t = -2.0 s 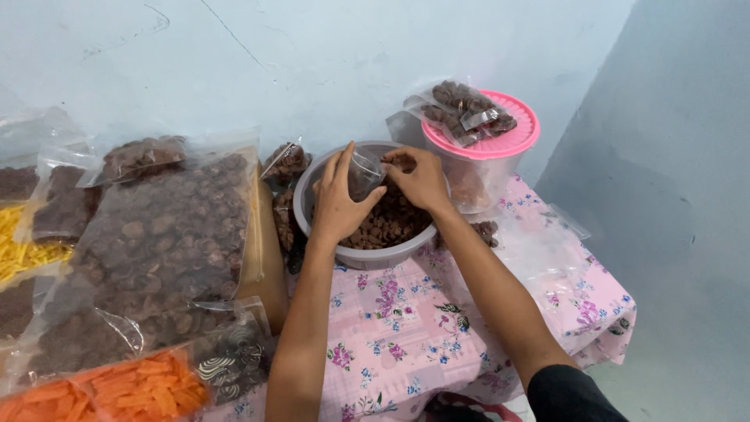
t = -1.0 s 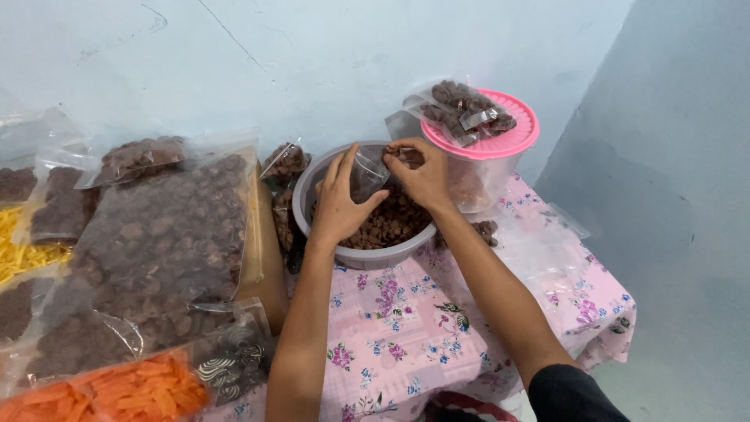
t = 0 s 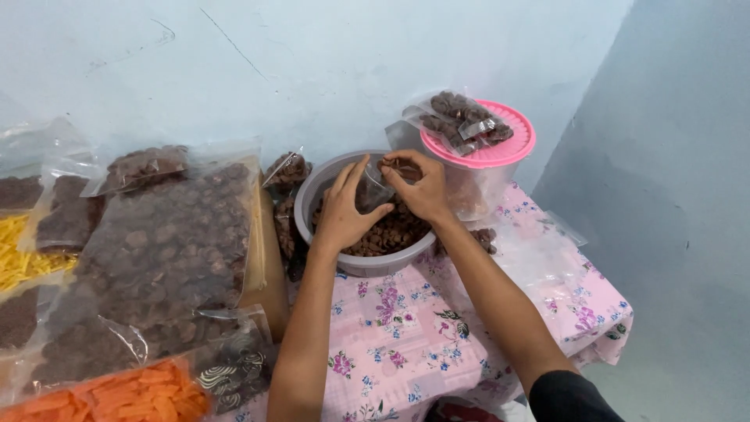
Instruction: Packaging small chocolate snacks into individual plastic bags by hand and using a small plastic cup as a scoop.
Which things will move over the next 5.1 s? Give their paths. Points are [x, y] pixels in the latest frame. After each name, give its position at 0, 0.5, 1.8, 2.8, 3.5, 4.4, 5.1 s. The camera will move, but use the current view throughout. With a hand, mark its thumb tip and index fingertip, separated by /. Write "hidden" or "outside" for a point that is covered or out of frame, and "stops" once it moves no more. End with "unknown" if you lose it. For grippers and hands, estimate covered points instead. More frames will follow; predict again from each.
small clear plastic bag: [373, 189] [373, 187] [354, 177] [359, 181] [360, 182] [368, 185] [369, 187]
left hand: [394, 207]/[367, 156] [393, 206]/[368, 155] [377, 187]/[342, 142] [383, 189]/[351, 146] [384, 193]/[354, 151] [390, 203]/[366, 156] [391, 200]/[365, 156]
right hand: [383, 167]/[386, 156] [385, 161]/[391, 151] [384, 163]/[383, 156] [377, 234]/[371, 215] [381, 167]/[385, 161] [379, 163]/[378, 157] [377, 163]/[371, 160]

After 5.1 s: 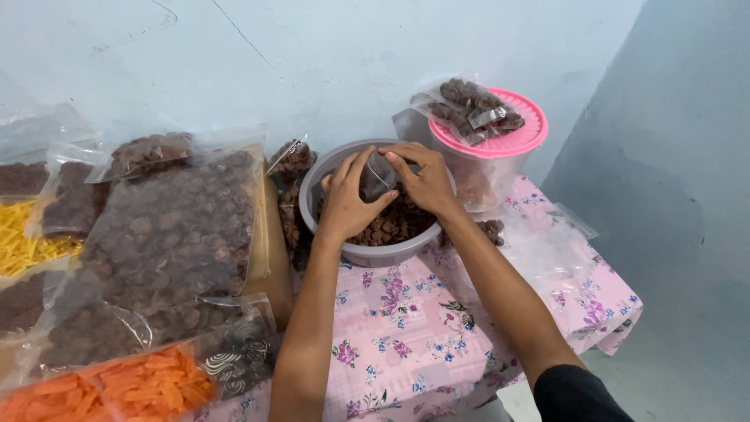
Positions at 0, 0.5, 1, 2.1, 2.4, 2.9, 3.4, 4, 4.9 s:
right hand: [385, 154]/[379, 150] [382, 160]/[383, 148] [382, 226]/[379, 210] [382, 223]/[377, 210] [383, 237]/[377, 223] [375, 209]/[379, 205] [387, 176]/[383, 168] [391, 151]/[395, 140] [383, 156]/[384, 146]

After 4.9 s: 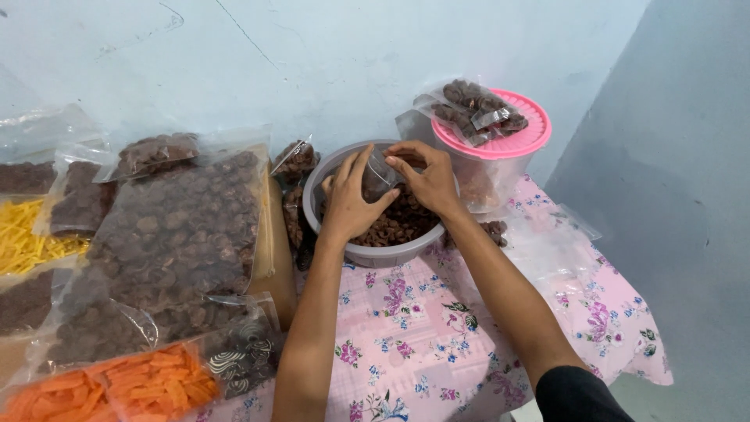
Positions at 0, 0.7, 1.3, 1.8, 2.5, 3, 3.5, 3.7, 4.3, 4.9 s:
small clear plastic bag: [377, 177] [366, 170] [367, 172] [368, 172] [369, 171] [375, 176] [375, 176] [375, 176] [360, 168] [360, 170]
left hand: [398, 191]/[372, 144] [390, 178]/[356, 136] [391, 179]/[358, 138] [392, 180]/[359, 139] [394, 182]/[362, 141] [401, 192]/[371, 144] [401, 192]/[372, 144] [400, 192]/[373, 144] [386, 171]/[350, 134] [388, 172]/[345, 133]
right hand: [387, 158]/[388, 148] [380, 237]/[377, 218] [377, 218]/[377, 209] [383, 215]/[381, 204] [394, 158]/[394, 150] [390, 156]/[391, 150] [386, 157]/[387, 152] [389, 156]/[381, 149] [388, 178]/[389, 174] [391, 237]/[388, 222]

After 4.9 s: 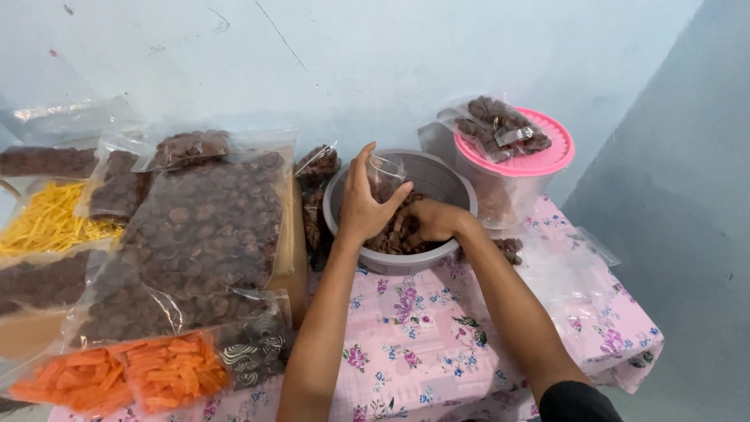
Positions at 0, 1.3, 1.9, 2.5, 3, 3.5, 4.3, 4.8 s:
small clear plastic bag: [384, 177] [386, 179] [395, 180] [400, 184] [401, 186] [397, 183] [377, 177] [384, 179]
left hand: [412, 181]/[372, 141] [410, 190]/[378, 148] [418, 195]/[394, 148] [421, 206]/[398, 152] [422, 211]/[399, 154] [418, 202]/[395, 154] [408, 184]/[363, 138] [405, 195]/[366, 149]
right hand: [407, 245]/[405, 230] [398, 203]/[401, 211] [420, 160]/[419, 156] [415, 166]/[407, 159] [409, 170]/[413, 155] [411, 162]/[405, 155] [401, 247]/[404, 235] [401, 227]/[400, 222]

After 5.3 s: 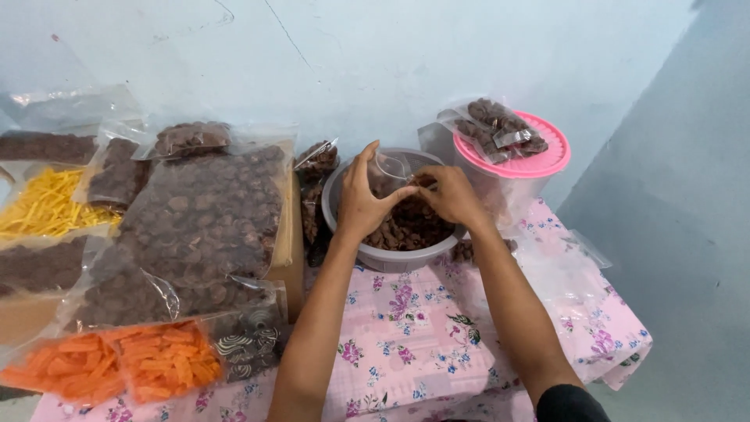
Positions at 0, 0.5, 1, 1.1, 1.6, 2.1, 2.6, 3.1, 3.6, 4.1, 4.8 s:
small clear plastic bag: [388, 175] [400, 183] [398, 184] [400, 183] [398, 183] [400, 187] [375, 172] [377, 170] [375, 173] [379, 172] [387, 172]
left hand: [415, 188]/[376, 142] [422, 203]/[397, 147] [418, 203]/[398, 145] [419, 203]/[398, 146] [417, 200]/[398, 148] [419, 203]/[401, 146] [394, 175]/[364, 139] [399, 175]/[365, 138] [402, 169]/[364, 137] [402, 180]/[364, 138] [414, 180]/[381, 140]
right hand: [411, 186]/[411, 179] [417, 158]/[423, 143] [410, 169]/[415, 147] [411, 169]/[420, 138] [417, 159]/[423, 138] [448, 144]/[446, 126] [400, 191]/[408, 184] [390, 244]/[401, 236] [386, 251]/[385, 226] [393, 247]/[395, 229] [396, 218]/[391, 214]

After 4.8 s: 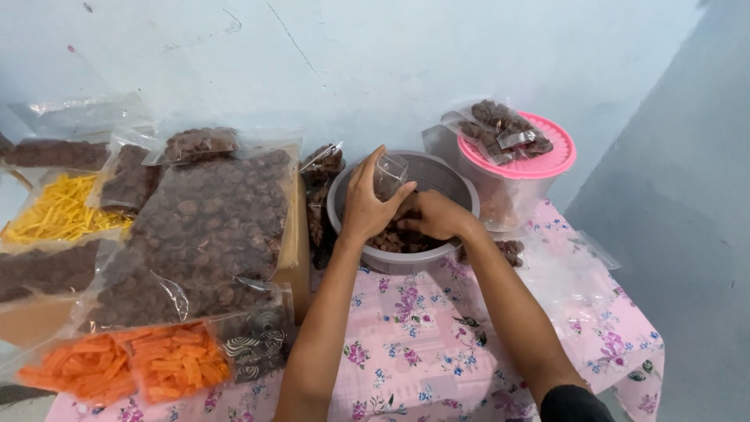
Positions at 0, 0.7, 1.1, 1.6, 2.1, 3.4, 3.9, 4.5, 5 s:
left hand: [416, 184]/[383, 145] [421, 195]/[393, 144] [420, 201]/[401, 148] [419, 204]/[401, 150] [421, 206]/[401, 151] [399, 175]/[367, 141] [393, 175]/[366, 141] [396, 189]/[371, 151] [400, 188]/[375, 150]
right hand: [399, 222]/[394, 218] [419, 163]/[421, 150] [410, 170]/[414, 159] [413, 164]/[414, 156] [413, 168]/[411, 157] [397, 237]/[406, 223] [400, 253]/[401, 233] [397, 257]/[396, 238] [399, 242]/[399, 232]

